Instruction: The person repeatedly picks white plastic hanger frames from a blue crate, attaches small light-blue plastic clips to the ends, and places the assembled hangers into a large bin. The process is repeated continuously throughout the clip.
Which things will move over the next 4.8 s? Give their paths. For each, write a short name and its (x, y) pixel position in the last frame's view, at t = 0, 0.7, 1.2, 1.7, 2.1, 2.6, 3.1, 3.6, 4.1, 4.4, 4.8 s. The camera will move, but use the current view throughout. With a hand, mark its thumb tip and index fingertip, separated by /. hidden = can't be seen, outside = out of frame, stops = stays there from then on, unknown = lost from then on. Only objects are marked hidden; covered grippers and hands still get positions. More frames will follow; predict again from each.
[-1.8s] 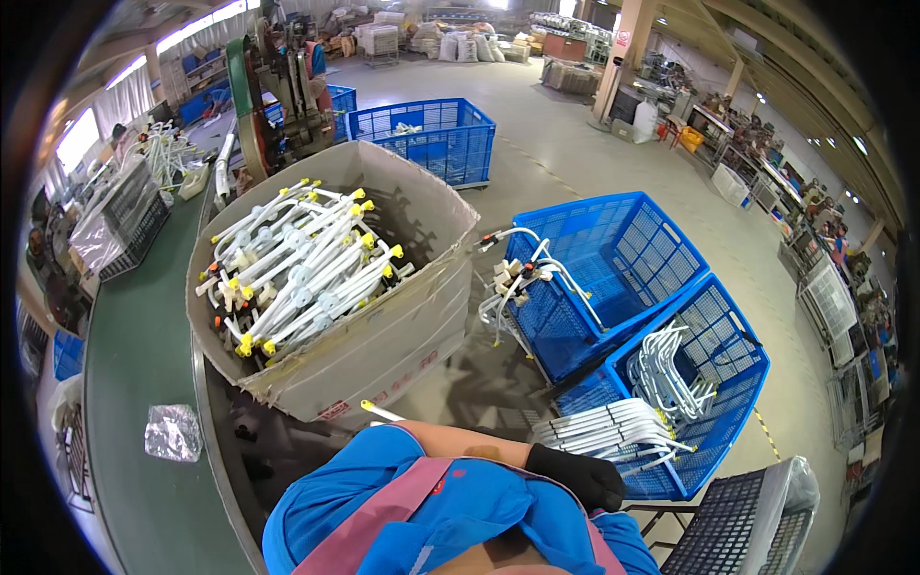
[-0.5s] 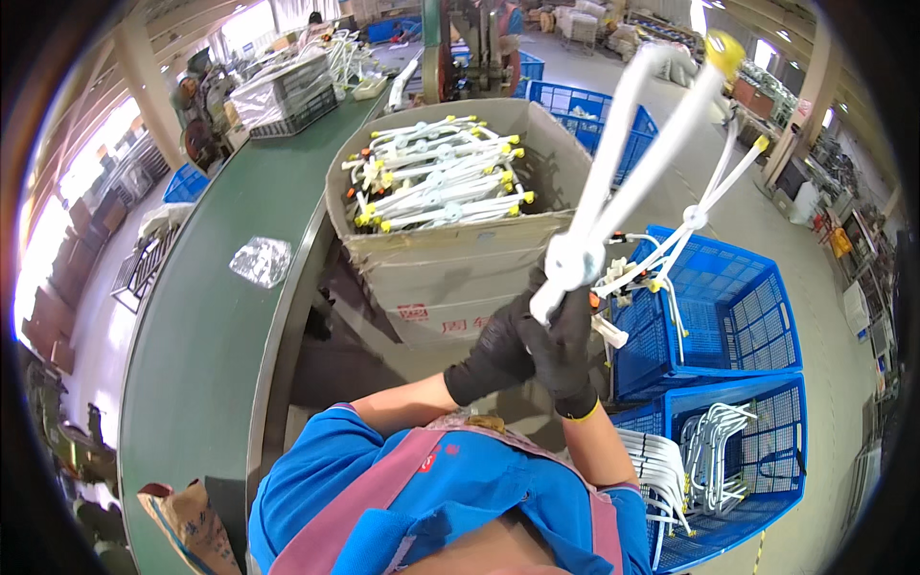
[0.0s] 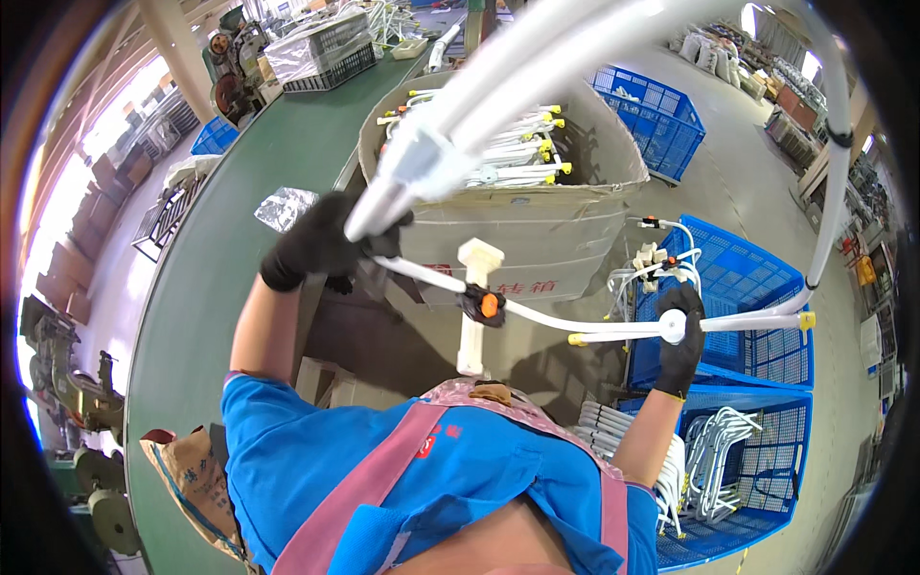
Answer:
assembled white folding tube frame with light-blue hinges: (604, 287) (567, 241) (501, 140) (479, 166) (477, 165) (472, 169) (465, 175) (467, 168) (480, 173) (503, 150) (499, 162)
left hand: (385, 245)/(395, 218) (429, 220)/(411, 174) (389, 108)/(386, 109) (405, 133)/(403, 133) (432, 118)/(438, 116) (478, 167)/(476, 175) (479, 172)/(478, 166) (480, 158)/(481, 141) (491, 158)/(492, 140) (560, 177)/(568, 162) (611, 305)/(617, 300)
right hand: (686, 309)/(687, 294) (643, 269)/(634, 278) (537, 133)/(521, 137) (477, 153)/(479, 152) (484, 161)/(475, 161) (487, 156)/(469, 159) (478, 177)/(470, 180) (464, 173)/(456, 194) (538, 225)/(530, 227) (601, 368)/(594, 366) (608, 428)/(602, 424)

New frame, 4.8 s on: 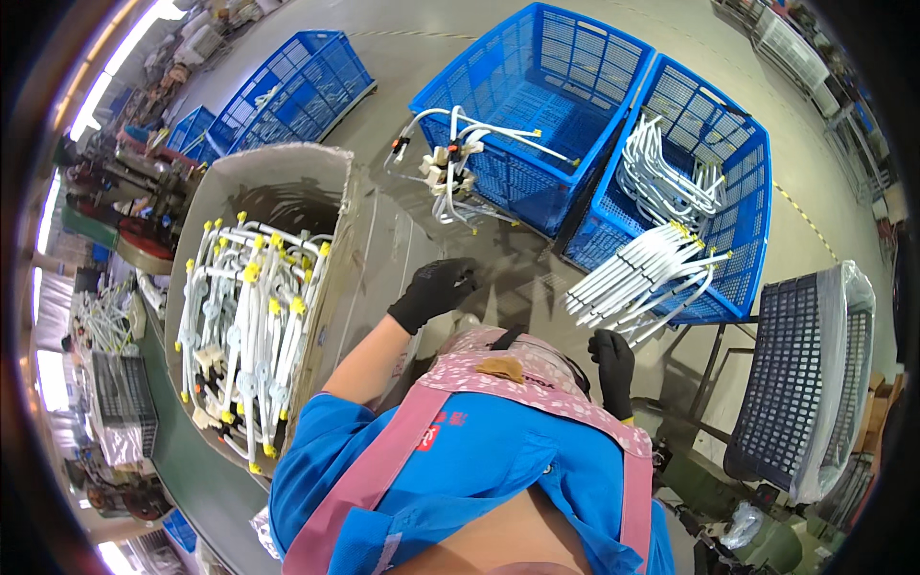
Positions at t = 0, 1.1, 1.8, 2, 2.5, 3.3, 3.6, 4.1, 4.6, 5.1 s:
white U-shaped tube with black-orange fitting and cream bracket: (454, 152) (446, 170) (486, 148) (484, 166) (528, 196) (522, 162) (530, 164) (639, 223) (777, 443) (727, 473)
plain white U-shaped tube with yellow end caps: (678, 305) (678, 305) (678, 305) (678, 305) (692, 302) (722, 365) (715, 369) (686, 526) (640, 567) (617, 573)
left hand: (477, 279)/(473, 265) (453, 148)/(446, 157) (499, 132)/(499, 133) (487, 126)/(483, 115) (537, 145)/(527, 142) (559, 120)/(559, 121) (571, 130)/(575, 127) (649, 178)/(669, 170) (743, 413)/(766, 419) (728, 472)/(730, 487)
right hand: (603, 334)/(595, 334) (591, 274)/(590, 283) (652, 326)/(648, 328) (664, 316)/(675, 321) (680, 300)/(675, 307) (713, 355)/(708, 365) (716, 342)/(718, 349) (679, 517)/(684, 519) outside outside

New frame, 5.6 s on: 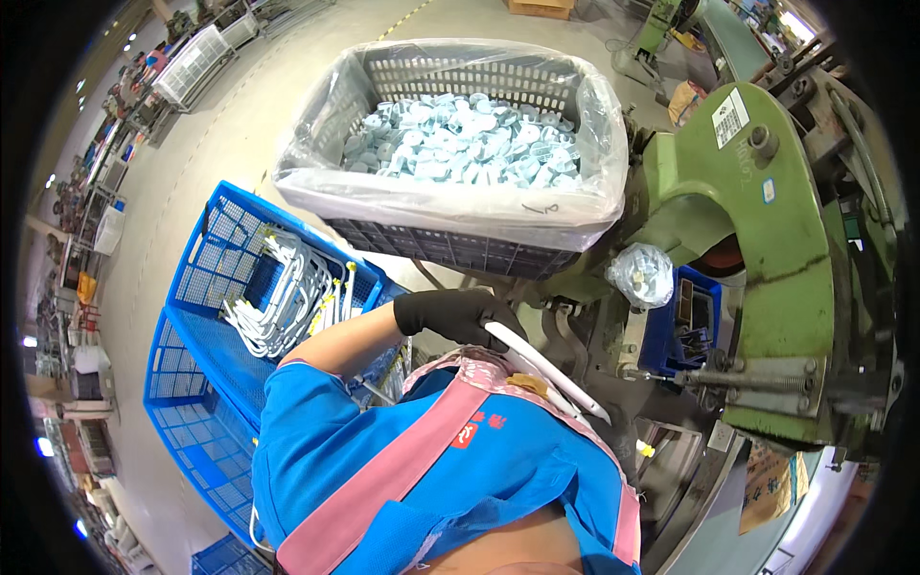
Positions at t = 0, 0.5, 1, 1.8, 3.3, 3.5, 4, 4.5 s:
white U-shaped tube with black-orange fitting and cream bracket: (525, 359) (534, 342) (539, 332) (546, 335) (591, 416) (596, 418) (580, 391) (595, 350)
plain white U-shaped tube with yellow end caps: (597, 431) (584, 411) (574, 404) (577, 399) (651, 470) (653, 471) (661, 434) (648, 398)
left hand: (499, 355)/(527, 341) (517, 165)/(522, 159) (524, 178)/(537, 177) (564, 145)/(558, 149) (644, 373)/(654, 356) (634, 371)/(643, 347) (540, 379)/(537, 374) (563, 346)/(558, 333)
right hand: (584, 433)/(589, 417) (583, 427)/(585, 414) (568, 425)/(572, 417) (573, 418)/(580, 412) (641, 464)/(638, 452) (643, 463)/(640, 453) (651, 424)/(648, 416) (668, 393)/(665, 378)

